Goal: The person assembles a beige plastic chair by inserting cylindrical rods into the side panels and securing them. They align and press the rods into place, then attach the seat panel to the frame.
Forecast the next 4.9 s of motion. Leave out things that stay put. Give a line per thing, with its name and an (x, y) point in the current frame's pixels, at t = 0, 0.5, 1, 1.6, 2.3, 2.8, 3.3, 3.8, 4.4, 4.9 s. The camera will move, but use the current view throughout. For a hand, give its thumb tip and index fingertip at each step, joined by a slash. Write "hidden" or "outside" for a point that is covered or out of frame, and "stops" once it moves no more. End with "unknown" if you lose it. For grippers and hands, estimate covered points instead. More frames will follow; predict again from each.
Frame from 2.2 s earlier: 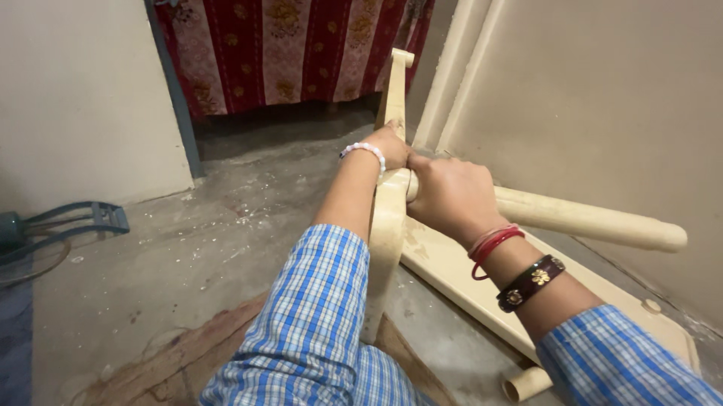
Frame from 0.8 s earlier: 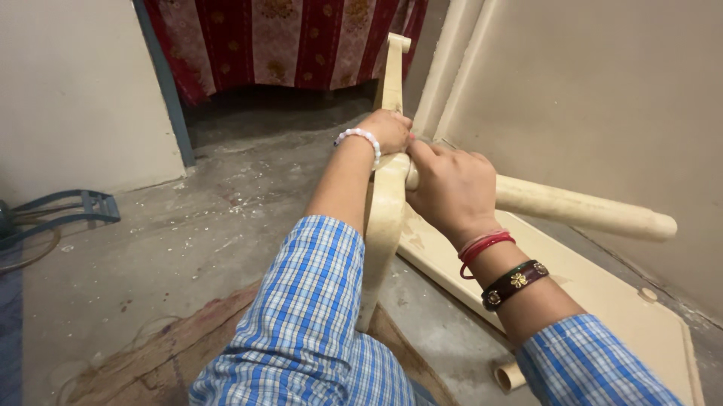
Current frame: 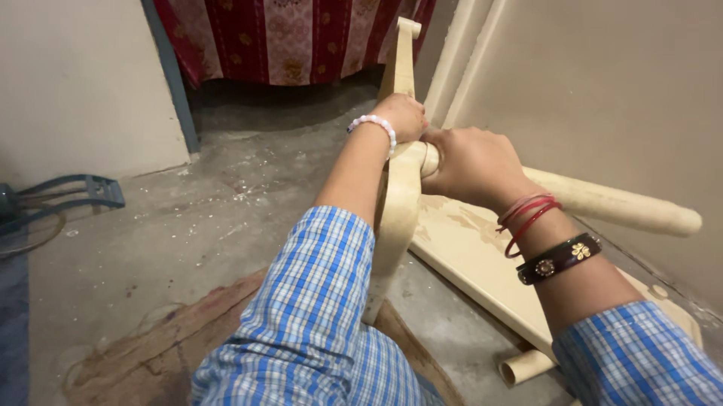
beige plastic side panel: (403, 177) (402, 179) (395, 178) (392, 181) (390, 178) (396, 181) (405, 191) (409, 196) (407, 194) (408, 190)
beige cylindrical rod: (561, 192) (562, 197) (561, 182) (554, 192) (557, 184) (558, 197) (569, 199) (567, 205) (567, 210) (576, 198)
left hand: (420, 129)/(412, 130) (427, 130)/(415, 131) (408, 130)/(405, 131) (413, 134)/(404, 136) (394, 140)/(412, 135) (418, 130)/(417, 115) (410, 128)/(403, 127) (429, 137)/(424, 142) (417, 130)/(419, 130) (412, 130)/(416, 124)
right hand: (412, 181)/(424, 156) (415, 169)/(429, 142) (409, 177)/(423, 145) (407, 168)/(413, 147) (403, 182)/(421, 158) (403, 172)/(415, 146) (415, 172)/(432, 156) (416, 196)/(432, 164) (416, 181)/(434, 157) (421, 183)/(437, 157)

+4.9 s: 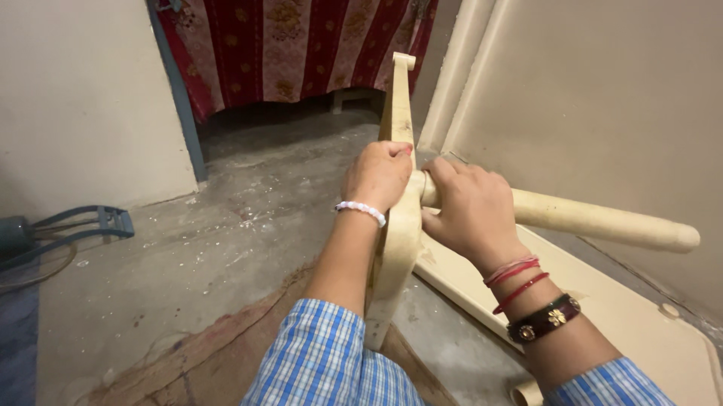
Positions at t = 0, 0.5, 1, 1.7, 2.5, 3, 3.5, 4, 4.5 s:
beige cylindrical rod: (560, 214) (556, 210) (557, 225) (550, 211) (560, 217) (549, 226) (554, 215) (552, 217) (552, 226)
left hand: (406, 153)/(410, 148) (402, 155)/(407, 147) (397, 153)/(401, 144) (398, 154)/(402, 143) (396, 152)/(398, 142) (399, 153)/(397, 140) (397, 153)/(405, 138) (394, 149)/(403, 136) (402, 151)/(411, 138)
right hand: (416, 203)/(430, 178) (415, 209)/(419, 192) (426, 190)/(427, 182) (420, 183)/(423, 174) (414, 206)/(423, 190) (421, 192)/(428, 183) (418, 216)/(422, 197) (407, 204)/(423, 186) (425, 187)/(433, 181)

